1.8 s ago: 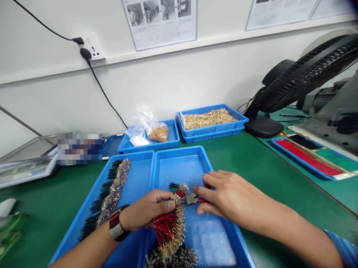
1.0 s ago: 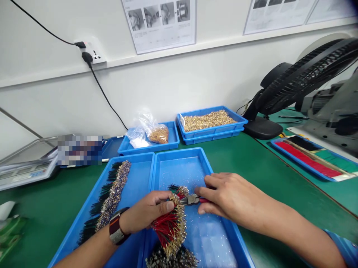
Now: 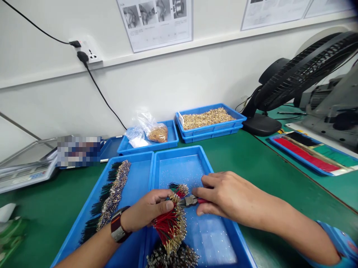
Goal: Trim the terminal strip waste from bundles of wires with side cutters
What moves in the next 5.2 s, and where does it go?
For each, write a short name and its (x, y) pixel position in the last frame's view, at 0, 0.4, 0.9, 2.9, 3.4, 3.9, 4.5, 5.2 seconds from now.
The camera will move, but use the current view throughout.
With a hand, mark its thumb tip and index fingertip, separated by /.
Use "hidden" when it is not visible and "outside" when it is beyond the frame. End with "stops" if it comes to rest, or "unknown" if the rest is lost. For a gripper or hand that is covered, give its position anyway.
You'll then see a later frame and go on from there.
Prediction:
large bundle of red wires with terminals: (171, 224) (155, 233) (160, 226) hidden hidden (148, 229) (168, 229) (170, 225)
left hand: (175, 203)/(175, 210) (156, 207)/(164, 215) (160, 202)/(168, 207) unknown
right hand: (196, 211)/(204, 202) (199, 203)/(199, 197) (199, 209)/(200, 202) (196, 203)/(202, 200) (195, 203)/(203, 201) (197, 208)/(205, 205) (197, 209)/(203, 199) (197, 212)/(207, 204)

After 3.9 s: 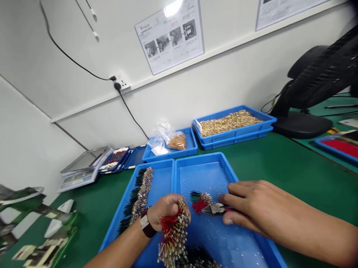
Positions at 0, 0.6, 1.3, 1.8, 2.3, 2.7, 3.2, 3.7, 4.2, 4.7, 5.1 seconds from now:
red-handled side cutters: (221, 208) (221, 208) (222, 211) (221, 213) (222, 211) (222, 213) (221, 215) (221, 215) (220, 219) stops
large bundle of red wires with terminals: (174, 232) (194, 236) (195, 232) (195, 238) (195, 239) (193, 243) (194, 241) (193, 245) (195, 237) (190, 247) (189, 248)
left hand: (181, 209)/(185, 217) (200, 218)/(202, 223) (200, 209)/(201, 218) (201, 218)/(200, 227) (202, 218)/(202, 225) (201, 224)/(201, 230) (202, 218)/(202, 227) (204, 224)/(201, 235) (204, 217)/(204, 225) (200, 229)/(202, 236) (198, 228)/(200, 235)
right hand: (222, 217)/(232, 215) (223, 219)/(230, 210) (223, 222)/(234, 215) (221, 223)/(230, 214) (224, 223)/(235, 216) (222, 224)/(231, 214) (224, 227)/(235, 219) (222, 228)/(229, 216) (222, 228)/(234, 223) (224, 231)/(231, 220) (222, 233)/(230, 222)

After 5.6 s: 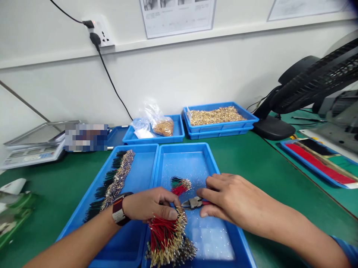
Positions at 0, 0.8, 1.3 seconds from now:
large bundle of red wires with terminals: (167, 233) (168, 233) (142, 199)
left hand: (180, 220)/(179, 222) (178, 220)/(182, 223) (153, 176)/(158, 185)
right hand: (199, 214)/(206, 204) (198, 209)/(208, 203) (202, 203)/(209, 203)

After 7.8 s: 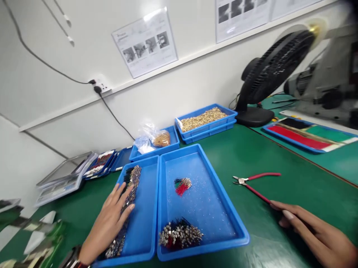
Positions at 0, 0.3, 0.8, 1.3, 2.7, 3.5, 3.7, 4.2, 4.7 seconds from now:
small bundle of red and green wires: (182, 185) (182, 185) (180, 182) (179, 177) (173, 174) (176, 179) (173, 179) stops
left hand: (131, 203)/(134, 185) (177, 182)/(178, 175) (178, 187)/(179, 182) (183, 181)/(182, 180) (177, 181)/(185, 178) (183, 187)/(190, 187) (180, 183)/(183, 194) (183, 184)/(182, 200) (181, 183)/(185, 194)
right hand: (282, 214)/(270, 204) (279, 212)/(267, 201) (278, 211)/(265, 200) (244, 195)/(231, 187) (180, 172)/(180, 169) (176, 178)/(166, 155) (177, 178)/(164, 164) (173, 178)/(166, 175) (173, 176)/(165, 173)

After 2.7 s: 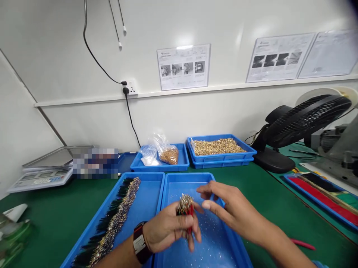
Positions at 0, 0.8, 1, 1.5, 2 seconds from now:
small bundle of red and green wires: (186, 209) (190, 218) (186, 217) (188, 222) (185, 219)
left hand: (194, 223)/(199, 219) (201, 236)/(204, 235) (197, 227)/(195, 242) (200, 229)/(192, 251) (197, 227)/(196, 242)
right hand: (199, 212)/(195, 204) (192, 217)/(185, 183) (192, 218)/(179, 192) (186, 216)/(178, 208) (187, 213)/(177, 204)

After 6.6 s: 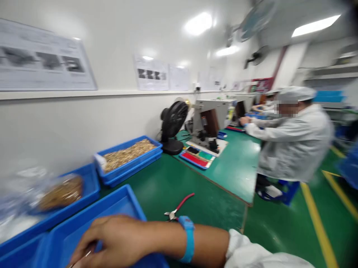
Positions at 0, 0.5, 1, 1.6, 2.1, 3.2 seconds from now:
right hand: outside (69, 267)/outside (71, 266)/outside (72, 263)/outside (69, 261)/(58, 264) (71, 267)/(77, 267)

